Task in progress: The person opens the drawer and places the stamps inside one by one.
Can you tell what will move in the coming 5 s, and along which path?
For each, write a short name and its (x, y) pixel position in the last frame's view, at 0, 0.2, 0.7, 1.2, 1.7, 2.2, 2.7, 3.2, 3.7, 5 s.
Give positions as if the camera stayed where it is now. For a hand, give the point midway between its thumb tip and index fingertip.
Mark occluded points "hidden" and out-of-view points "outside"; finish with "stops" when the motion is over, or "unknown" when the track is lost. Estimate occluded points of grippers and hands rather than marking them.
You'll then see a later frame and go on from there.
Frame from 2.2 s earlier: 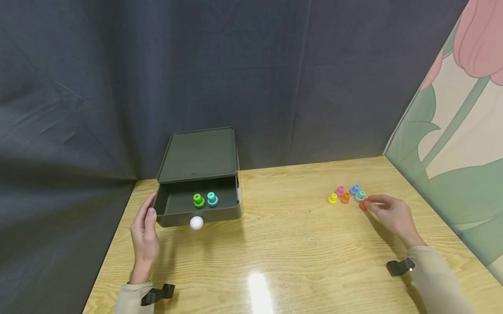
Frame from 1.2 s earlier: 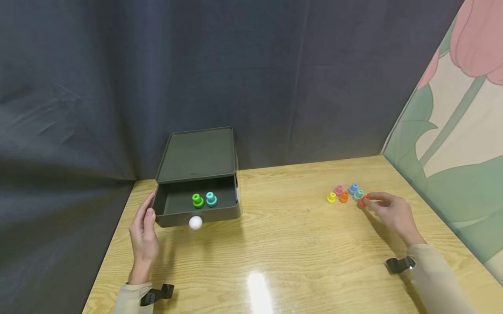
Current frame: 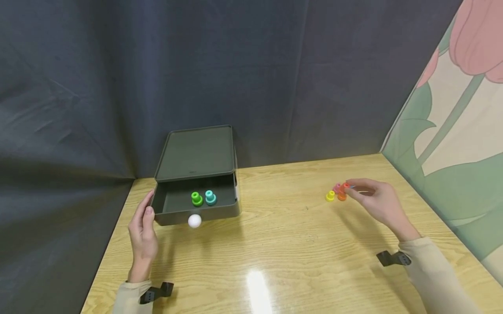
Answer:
red stamp: (342, 189) (337, 188) (325, 188) (312, 188) (301, 186) (280, 185) (256, 181) (231, 183) (222, 188) (220, 200)
right hand: (351, 187) (346, 186) (334, 186) (322, 186) (310, 185) (289, 183) (263, 180) (237, 182) (225, 187) (222, 199)

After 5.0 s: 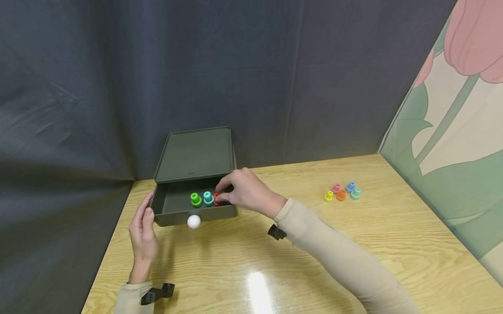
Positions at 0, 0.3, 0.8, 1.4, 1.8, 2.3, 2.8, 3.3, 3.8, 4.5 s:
dark green drawer with white knob: (195, 206) (195, 206) (195, 206) (195, 206) (195, 206) (194, 203) (194, 199) (194, 195) (195, 192) (196, 186)
left hand: (157, 200) (157, 200) (157, 199) (157, 200) (175, 211) (198, 221) (201, 216) (199, 209) (199, 203) (200, 194)
right hand: (221, 199) (221, 196) (234, 185) (272, 178) (295, 177) (315, 184) (327, 191) (339, 191) (343, 193) (339, 192)

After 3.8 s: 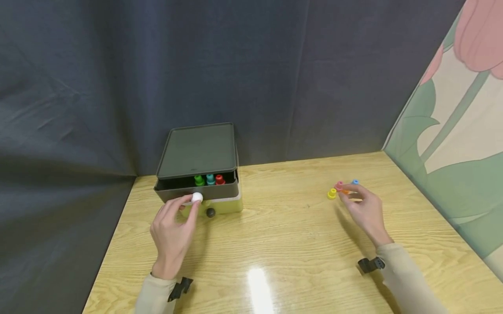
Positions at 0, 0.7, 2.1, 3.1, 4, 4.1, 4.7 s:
white drawer with yellow-green knob: (220, 199) (220, 199) (206, 196) (204, 206) (203, 213) stops
yellow stamp: (332, 194) (332, 194) (331, 193) (332, 193) (331, 190) (329, 190) (322, 188)
left hand: (201, 200) (202, 191) (212, 204) (210, 225) (209, 236) (209, 237) (180, 218)
right hand: (347, 191) (342, 190) (340, 192) (340, 192) (340, 189) (339, 189) (332, 187)

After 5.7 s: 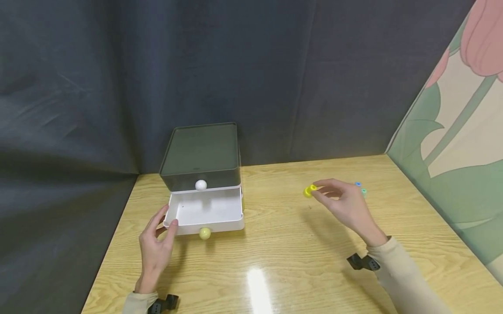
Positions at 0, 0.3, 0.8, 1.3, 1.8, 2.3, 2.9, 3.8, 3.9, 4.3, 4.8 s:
yellow stamp: (310, 191) (301, 196) (286, 200) (270, 198) (249, 198) (226, 202) (210, 203) (201, 212) stops
right hand: (318, 189) (310, 194) (295, 200) (278, 198) (257, 199) (233, 201) (217, 204) (205, 211) (205, 211) (205, 209) (208, 207)

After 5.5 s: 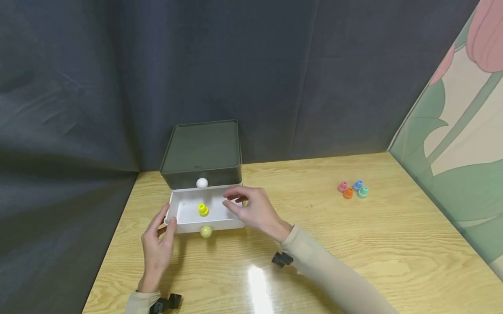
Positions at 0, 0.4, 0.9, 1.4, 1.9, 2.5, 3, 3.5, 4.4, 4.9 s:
right hand: (229, 201) (240, 202) (253, 199) (265, 197) (279, 195) (299, 191) (320, 189) (339, 189) (355, 190) (355, 191)

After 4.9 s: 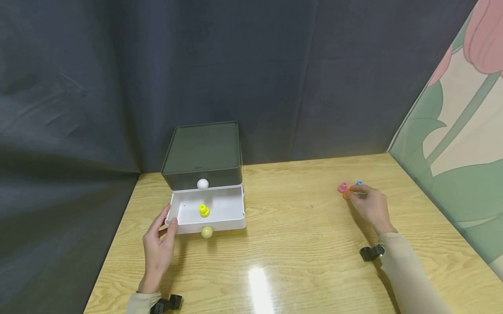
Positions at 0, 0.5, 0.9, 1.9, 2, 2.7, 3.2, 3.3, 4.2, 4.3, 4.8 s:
orange stamp: (347, 194) (347, 195) (344, 193) (331, 191) (329, 191) (319, 192) (313, 192) (310, 192) (287, 194) (285, 194) (269, 196)
right hand: (355, 192) (355, 192) (353, 191) (339, 189) (338, 189) (328, 190) (321, 190) (319, 190) (296, 194) (293, 194) (277, 196)

